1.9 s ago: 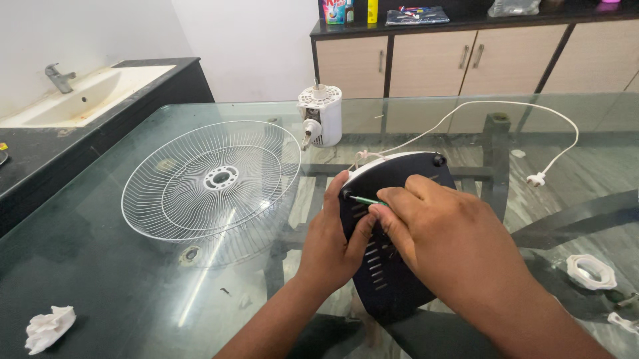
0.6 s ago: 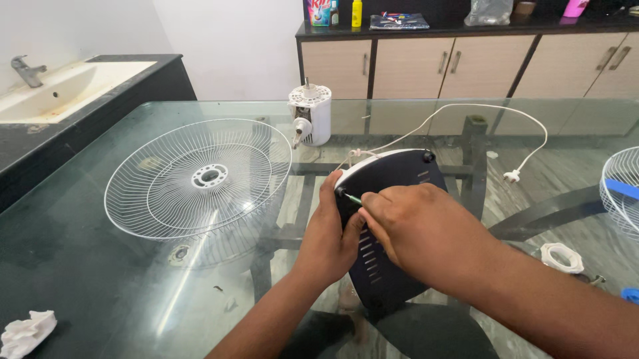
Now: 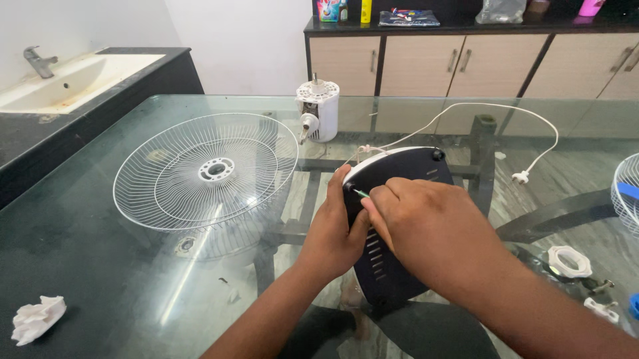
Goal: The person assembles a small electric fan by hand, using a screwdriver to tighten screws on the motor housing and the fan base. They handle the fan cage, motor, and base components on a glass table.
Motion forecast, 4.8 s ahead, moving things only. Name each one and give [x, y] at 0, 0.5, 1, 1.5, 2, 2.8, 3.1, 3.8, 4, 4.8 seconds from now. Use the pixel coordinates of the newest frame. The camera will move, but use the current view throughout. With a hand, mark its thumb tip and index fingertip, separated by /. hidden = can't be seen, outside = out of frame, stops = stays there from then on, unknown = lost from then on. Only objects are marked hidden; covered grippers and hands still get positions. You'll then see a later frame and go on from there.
navy and white fan base: [402, 225] [397, 224] [393, 217] stops
right hand: [370, 211]/[383, 210] [362, 208]/[369, 177] [372, 219]/[366, 191] [368, 221]/[370, 196] [360, 195]/[375, 190] [369, 207]/[381, 180] [370, 209]/[373, 194] [375, 205]/[379, 182] [374, 210]/[378, 188] [360, 213]/[376, 193]

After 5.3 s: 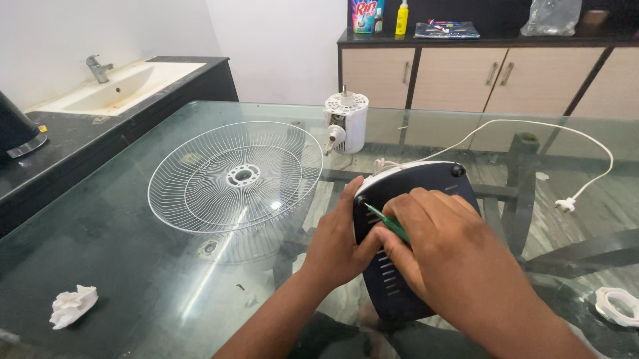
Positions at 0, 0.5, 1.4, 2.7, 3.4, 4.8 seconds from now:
green screwdriver: [390, 224] [391, 223] [393, 226] [394, 226] [392, 218] [413, 203]
left hand: [384, 229]/[359, 177] [385, 230]/[358, 177] [372, 214]/[360, 176] [366, 210]/[361, 193] stops
right hand: [382, 240]/[398, 220] [384, 240]/[394, 217] [385, 239]/[391, 219] [379, 235]/[393, 216] [387, 230]/[395, 212] [406, 215]/[413, 192]

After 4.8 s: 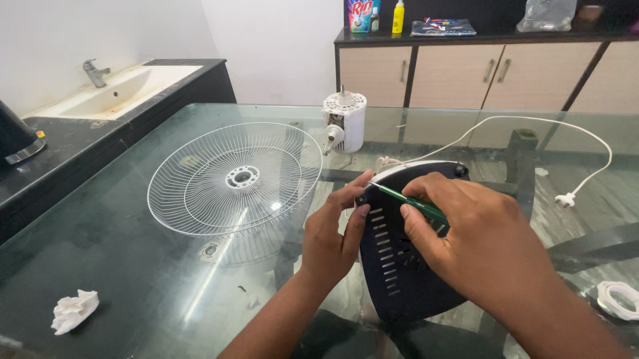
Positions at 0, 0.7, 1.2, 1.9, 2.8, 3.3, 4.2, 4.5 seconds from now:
green screwdriver: [413, 202] [395, 188] [390, 196] [401, 191] outside hidden hidden hidden
navy and white fan base: [417, 239] [435, 239] [435, 239] [435, 239] [447, 243] [436, 238] stops
black rubber foot with screw: [361, 199] [344, 185] [359, 200] [373, 210] [534, 229] [594, 236] [590, 249] [593, 251]
left hand: [366, 206]/[363, 190] [340, 191]/[350, 178] [353, 205]/[364, 196] [359, 218]/[367, 203] [354, 207]/[352, 197] stops
right hand: [407, 215]/[413, 192] [377, 223]/[379, 201] [369, 221]/[375, 204] [378, 220]/[390, 213] [615, 198]/[629, 189] [596, 235]/[604, 232] [594, 247]/[601, 242] [594, 250]/[601, 246]

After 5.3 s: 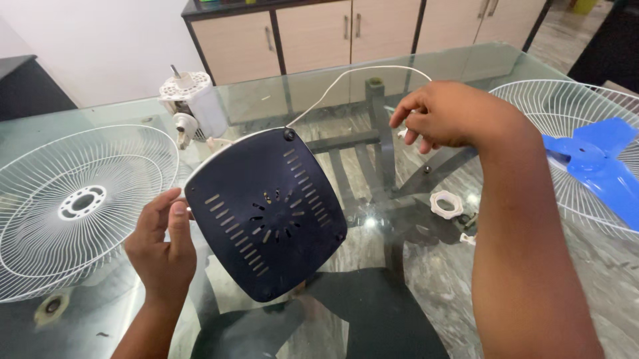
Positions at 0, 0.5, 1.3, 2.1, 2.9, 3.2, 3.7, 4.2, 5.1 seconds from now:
green screwdriver: [399, 113] [356, 125] [325, 128] [317, 136] [300, 136] [307, 137] [305, 139] [302, 142] [310, 148]
navy and white fan base: [266, 212] [260, 215] [261, 210] [262, 207] [254, 208] [251, 209] [249, 211] [247, 213] [253, 211]
left hand: [178, 204]/[176, 193] [172, 205]/[171, 193] [290, 152]/[283, 120] [276, 144]/[276, 132] [264, 143]/[271, 126] [263, 144]/[271, 128] [263, 143]/[271, 128] [263, 143]/[271, 128] [271, 146]/[277, 130]
right hand: [412, 124]/[397, 126] [345, 138]/[352, 124] [311, 133]/[324, 133] [312, 136]/[331, 147] [303, 135]/[322, 141] [303, 141]/[319, 139] [302, 142]/[321, 147] [304, 144]/[326, 149] [286, 142]/[312, 141]

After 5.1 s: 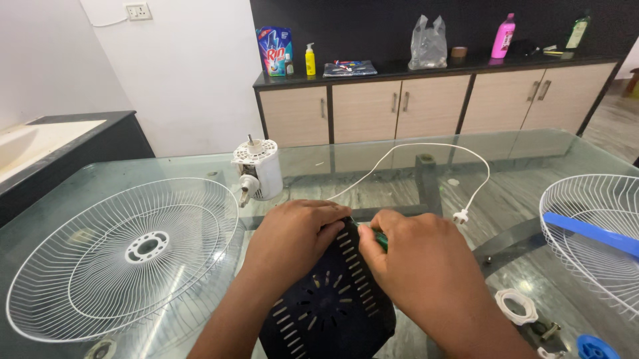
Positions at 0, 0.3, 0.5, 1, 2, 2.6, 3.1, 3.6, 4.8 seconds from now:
green screwdriver: [377, 236] [372, 233] [360, 224] [355, 225] [356, 224] [367, 227] [358, 225] [375, 225] [364, 228]
right hand: [358, 229]/[379, 229] [359, 226]/[370, 227] [360, 230]/[368, 232] [359, 239]/[363, 233] [361, 212]/[374, 219] [359, 234]/[364, 218] [368, 218]/[368, 201] [361, 233]/[369, 216] [337, 237]/[354, 210]

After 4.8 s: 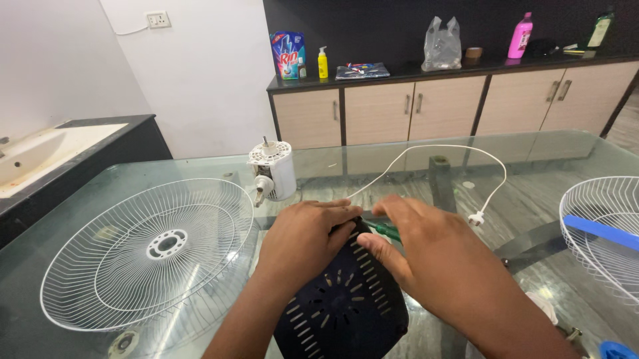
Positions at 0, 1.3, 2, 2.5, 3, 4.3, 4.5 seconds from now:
green screwdriver: [384, 229] [395, 231] [373, 223] [385, 228] [394, 225] [396, 226] [398, 221]
right hand: [358, 237]/[375, 211] [376, 232]/[385, 218] [377, 220]/[380, 203] [372, 242]/[374, 211] [385, 237]/[375, 198] [381, 221]/[392, 221] [385, 225]/[386, 216]

